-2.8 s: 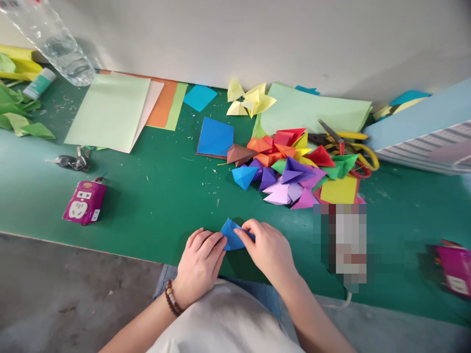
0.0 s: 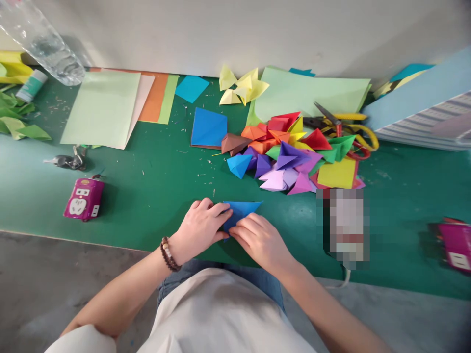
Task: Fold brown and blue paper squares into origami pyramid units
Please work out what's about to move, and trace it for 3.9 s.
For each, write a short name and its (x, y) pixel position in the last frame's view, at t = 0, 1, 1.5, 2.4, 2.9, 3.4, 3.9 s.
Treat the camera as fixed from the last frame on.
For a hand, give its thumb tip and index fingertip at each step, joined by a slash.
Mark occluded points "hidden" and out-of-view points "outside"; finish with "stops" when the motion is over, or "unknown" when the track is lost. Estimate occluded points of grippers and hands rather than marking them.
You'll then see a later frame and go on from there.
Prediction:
left hand: (226, 237)/(230, 213) (238, 241)/(232, 213) (234, 235)/(232, 211) (234, 234)/(231, 210) (235, 233)/(233, 211) (229, 225)/(232, 210) (229, 225)/(233, 211)
right hand: (233, 230)/(231, 234) (253, 239)/(244, 234) (246, 227)/(246, 230) (262, 204)/(262, 208) (266, 198)/(265, 196) (258, 205)/(256, 208) (248, 219)/(245, 223)

